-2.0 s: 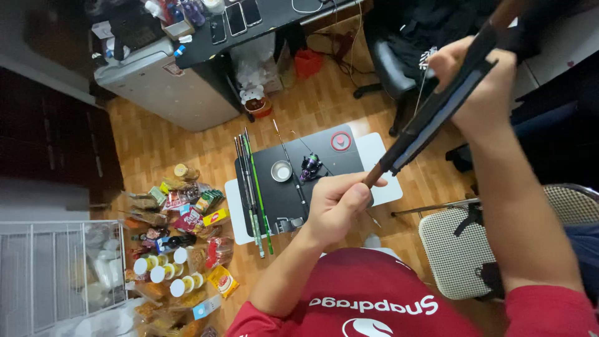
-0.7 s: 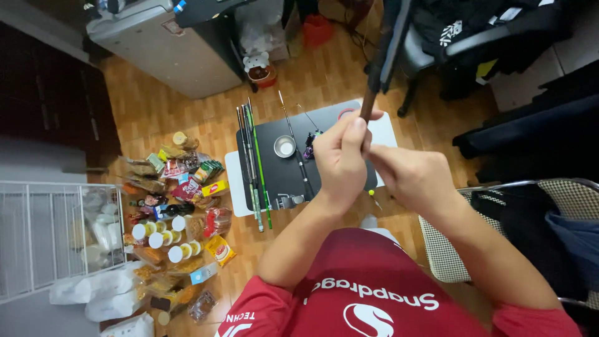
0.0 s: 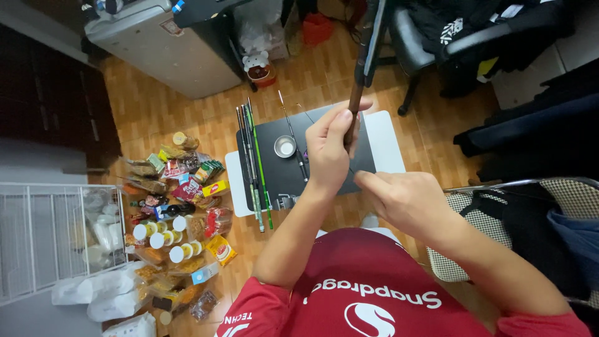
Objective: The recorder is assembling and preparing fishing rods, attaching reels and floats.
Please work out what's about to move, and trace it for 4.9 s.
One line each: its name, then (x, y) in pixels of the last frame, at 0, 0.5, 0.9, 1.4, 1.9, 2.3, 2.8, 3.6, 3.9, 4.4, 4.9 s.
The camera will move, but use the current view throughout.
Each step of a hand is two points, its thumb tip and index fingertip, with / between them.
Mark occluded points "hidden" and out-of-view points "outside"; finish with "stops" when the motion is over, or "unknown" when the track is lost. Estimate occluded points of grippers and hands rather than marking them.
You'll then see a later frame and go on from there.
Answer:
brown fishing rod with black line winder: (372, 26) (421, 35) (427, 34) (467, 84) (463, 70) (407, 33) (426, 55) (447, 103) (434, 21) (414, 46) (449, 82)
yellow and red fishing float: hidden hidden (373, 190) (376, 181) (379, 171) (382, 162) (405, 169) hidden hidden (398, 174) hidden
left hand: (346, 112)/(367, 104) (367, 126)/(380, 119) (363, 131)/(372, 121) (362, 186)/(373, 179) (365, 185)/(379, 180) (368, 145)/(379, 131) (370, 162)/(372, 151) (354, 210)/(371, 206) (362, 167)/(375, 156) (359, 155)/(361, 144) (345, 196)/(356, 189)
right hand: (371, 190)/(360, 181) (369, 193)/(355, 181) (388, 221)/(381, 215) (503, 75)/(517, 77) (439, 114)/(445, 111) (389, 132)/(391, 122) (413, 122)/(416, 115) (452, 99)/(455, 94) (388, 138)/(386, 135) (403, 137)/(395, 119) (445, 121)/(481, 106)

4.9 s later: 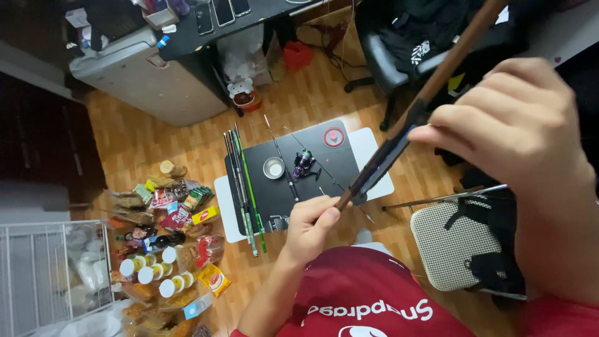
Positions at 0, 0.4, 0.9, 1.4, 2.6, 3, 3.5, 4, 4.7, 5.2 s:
brown fishing rod with black line winder: (421, 101) (423, 120) (380, 67) (370, 82) (394, 100) (395, 93) (414, 112) (422, 121) (445, 133) (427, 126)
yellow and red fishing float: hidden hidden hidden hidden (463, 137) (464, 137) (488, 125) (431, 148) (416, 154) (388, 161)
left hand: (336, 212)/(347, 204) (338, 221)/(354, 219) (339, 193)/(343, 179) (333, 187)/(332, 175) (337, 199)/(338, 188) (335, 199)/(338, 191) (336, 204)/(339, 197) (335, 207)/(340, 203) (342, 225)/(356, 211) (361, 209)/(368, 218)
right hand: (419, 137)/(449, 122) (409, 135)/(412, 129) (350, 180)/(343, 166) (364, 185)/(360, 169) (379, 166)/(385, 156) (383, 170)/(389, 160) (398, 164)/(405, 151) (417, 157)/(413, 149) (410, 153)/(400, 145) (389, 162)/(380, 152)

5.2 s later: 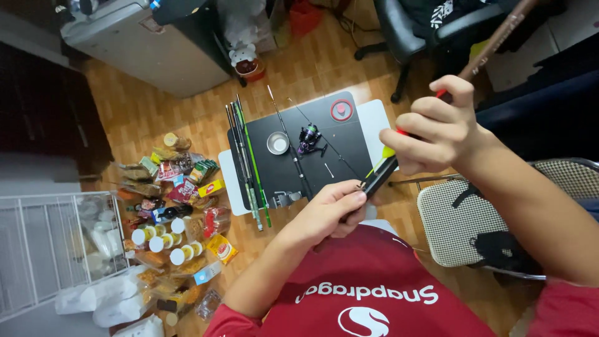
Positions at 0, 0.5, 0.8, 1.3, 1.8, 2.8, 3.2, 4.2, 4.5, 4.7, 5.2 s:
brown fishing rod with black line winder: (440, 105) (373, 101) (361, 99) (377, 107) (384, 116) (356, 101) (353, 97) (349, 96) (343, 92) (339, 89) (339, 80)
yellow and red fishing float: (394, 143) (321, 135) (302, 141) (308, 154) (313, 154) (298, 146) (296, 146) (293, 147) (293, 145) (311, 150) (299, 145)
left hand: (362, 194)/(369, 203) (336, 182)/(338, 187) (329, 176)/(334, 183) (343, 182)/(345, 184) (345, 190)/(346, 187) (328, 177)/(330, 179) (326, 175)/(329, 177) (323, 172)/(327, 175) (321, 170)/(328, 173) (316, 169)/(333, 169) (324, 163)/(329, 150)
right hand: (395, 145)/(386, 134) (348, 198)/(341, 179) (376, 166)/(375, 159) (382, 123)/(386, 118) (376, 140)/(374, 133) (366, 166)/(361, 164) (366, 166)/(359, 172) (367, 173)/(361, 176) (369, 179)/(360, 176) (361, 182)/(357, 177) (343, 197)/(342, 194)

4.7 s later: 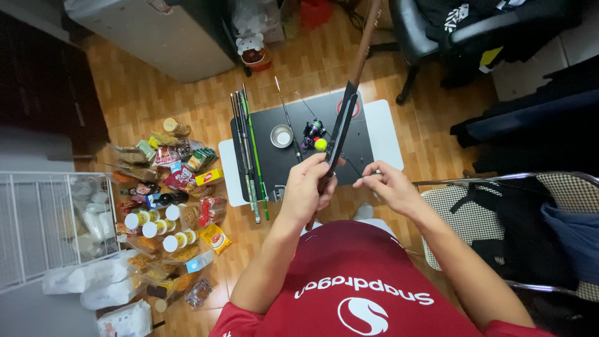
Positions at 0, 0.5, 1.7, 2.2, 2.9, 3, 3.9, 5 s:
brown fishing rod with black line winder: (353, 84) (352, 74) (355, 89) (359, 95) (372, 103) (373, 102) (390, 105) (395, 114)
yellow and red fishing float: (320, 144) (308, 139) (312, 163) (314, 166) (318, 171) (318, 171) (327, 179) (330, 186)
left hand: (324, 163)/(341, 164) (331, 158)/(337, 146) (340, 166)/(342, 149) (342, 171)/(345, 153) (347, 179)/(350, 160) (347, 179)/(351, 160) (358, 189)/(360, 166) (363, 197)/(366, 174)
right hand: (366, 180)/(361, 175) (347, 194)/(347, 191) (353, 212)/(348, 208) (358, 205)/(362, 188) (360, 217)/(348, 209) (358, 218)/(346, 207) (379, 185)/(384, 178) (398, 174)/(399, 169)

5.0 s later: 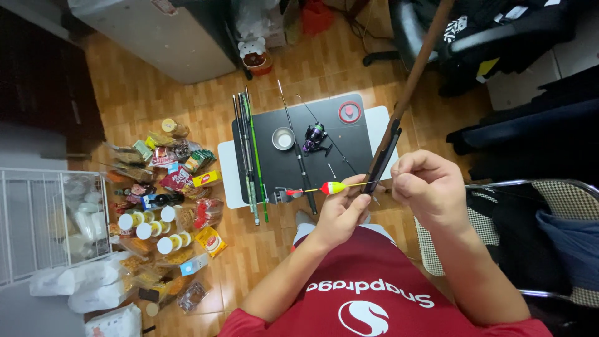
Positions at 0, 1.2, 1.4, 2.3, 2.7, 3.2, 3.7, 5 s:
brown fishing rod with black line winder: (397, 118) (430, 136) (442, 183) (442, 249) (446, 282) (438, 293) (435, 292) (443, 289)
yellow and red fishing float: (332, 188) (330, 210) (335, 235) (327, 188) (361, 274) (358, 241) (369, 218) (353, 215)
left hand: (365, 199)/(368, 176) (361, 206)/(367, 191) (354, 210)/(357, 196) (326, 232)/(340, 219) (330, 246)/(345, 236) (326, 252)/(341, 240) (326, 254)/(342, 243) (326, 258)/(339, 245)
right hand: (401, 177)/(402, 171) (414, 164)/(413, 160) (424, 185)/(425, 179) (425, 229)/(429, 224) (435, 267)/(435, 261) (433, 279)/(427, 270) (416, 271)/(416, 269) (436, 239)/(431, 240)

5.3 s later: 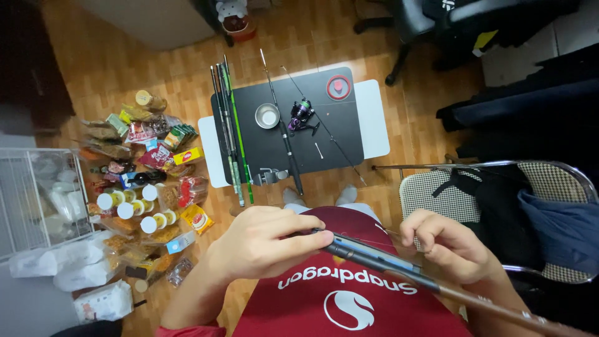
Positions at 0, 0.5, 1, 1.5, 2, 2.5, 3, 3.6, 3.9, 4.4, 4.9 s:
brown fishing rod with black line winder: (440, 289) (445, 282) (439, 282) (436, 280) (424, 265) (424, 276) (433, 285) (401, 251) (260, 147) (223, 128) (198, 112)
yellow and red fishing float: (338, 258) (340, 247) (342, 237) (344, 227) (340, 222) (340, 229) (349, 233) (332, 221) (296, 211) (272, 172) hidden
left hand: (312, 250)/(326, 237) (315, 247)/(334, 234) (311, 247)/(325, 232) (313, 249)/(330, 234) (300, 256)/(329, 234) (302, 270)/(331, 246) (311, 269)/(340, 248) (309, 249)/(319, 233) (268, 214)/(272, 214) (241, 183)/(245, 183) (230, 171)/(228, 165)
right hand: (431, 252)/(427, 252) (441, 262)/(437, 261) (434, 261)/(431, 260) (433, 263)/(431, 263) (415, 259)/(413, 254) (415, 272)/(420, 269) (426, 283)/(427, 274) (409, 217)/(395, 217) (392, 204)/(387, 204) (270, 173)/(263, 146) (232, 179)/(231, 176)

